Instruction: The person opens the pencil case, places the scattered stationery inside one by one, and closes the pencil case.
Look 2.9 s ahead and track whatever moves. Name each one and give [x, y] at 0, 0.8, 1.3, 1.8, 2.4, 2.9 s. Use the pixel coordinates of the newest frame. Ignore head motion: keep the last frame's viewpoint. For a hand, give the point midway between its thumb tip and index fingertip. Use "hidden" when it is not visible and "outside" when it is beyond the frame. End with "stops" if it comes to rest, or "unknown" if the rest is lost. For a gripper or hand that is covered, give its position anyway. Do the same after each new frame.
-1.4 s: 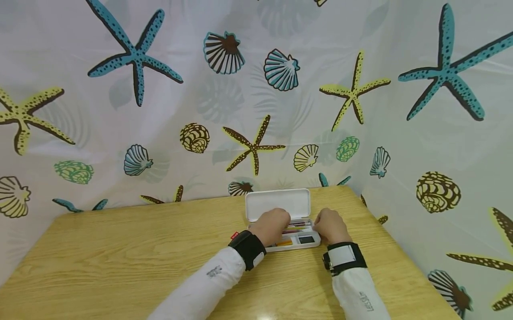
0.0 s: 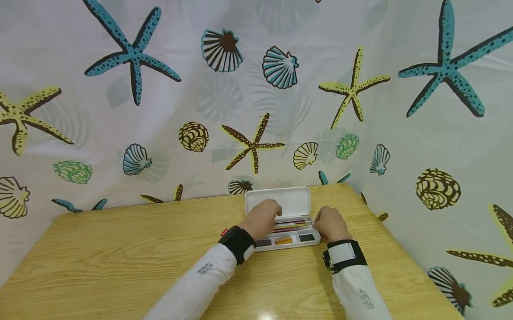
white pencil case: [282, 220] [282, 220] [282, 221] [283, 228] [285, 231] hidden
left hand: [277, 214] [255, 190] [258, 195] [267, 208] [272, 221] unknown

